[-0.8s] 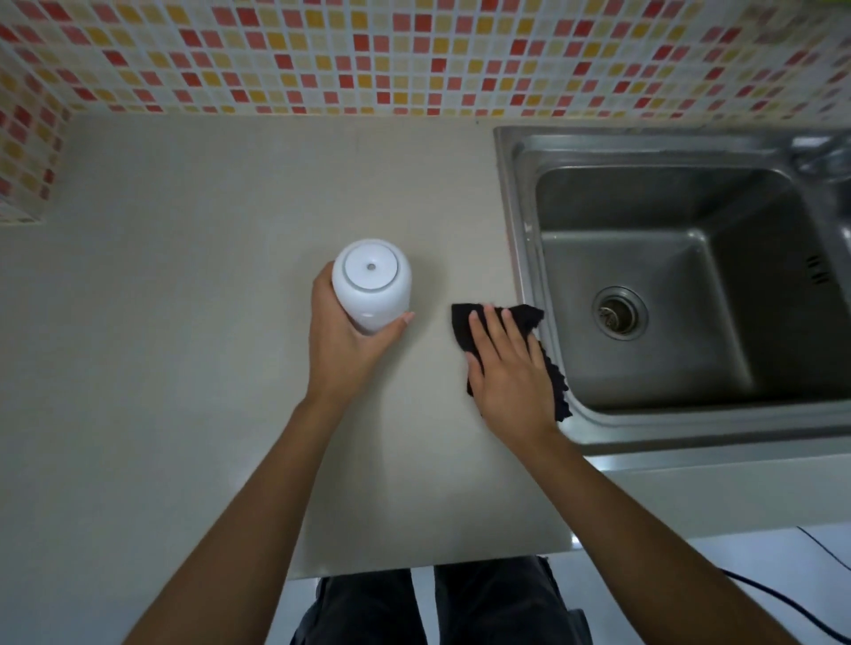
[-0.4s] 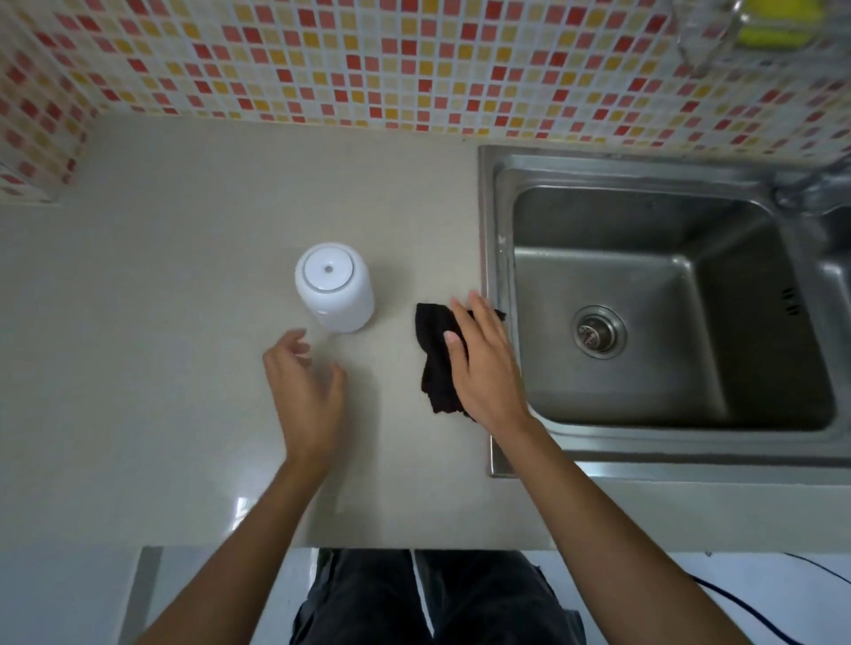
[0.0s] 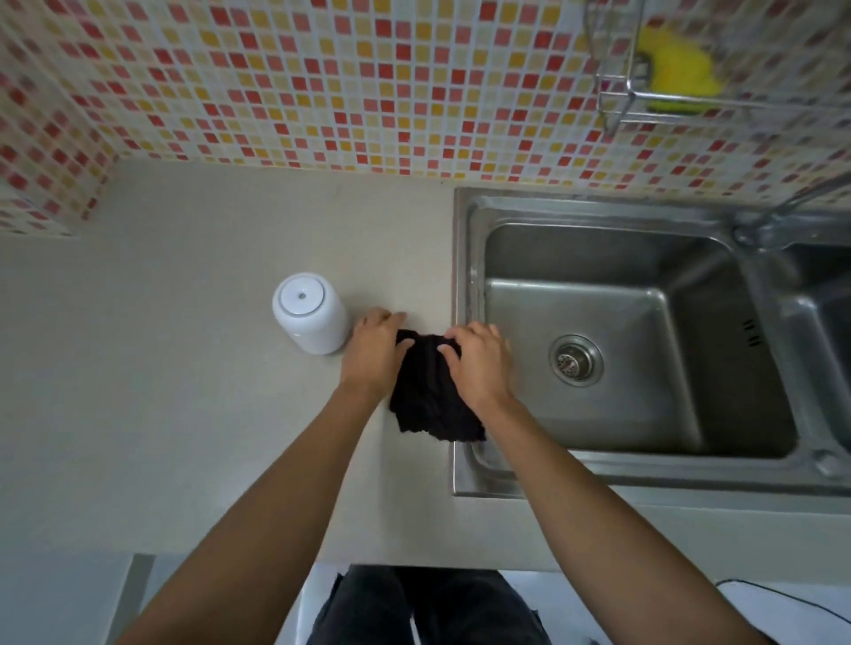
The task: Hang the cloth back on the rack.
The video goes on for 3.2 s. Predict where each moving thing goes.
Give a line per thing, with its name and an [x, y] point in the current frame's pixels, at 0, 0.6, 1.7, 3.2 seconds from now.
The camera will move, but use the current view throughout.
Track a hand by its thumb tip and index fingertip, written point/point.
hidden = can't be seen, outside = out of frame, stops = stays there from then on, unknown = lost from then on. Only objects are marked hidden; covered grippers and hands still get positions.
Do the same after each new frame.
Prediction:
black cloth: [433, 386] [575, 291] [787, 86] outside
left hand: [405, 335]/[401, 315] [553, 244]/[548, 248] [766, 12]/[742, 32] [758, 124]/[720, 44]
right hand: [442, 343]/[447, 333] [625, 270]/[622, 267] [843, 21]/[823, 40] outside

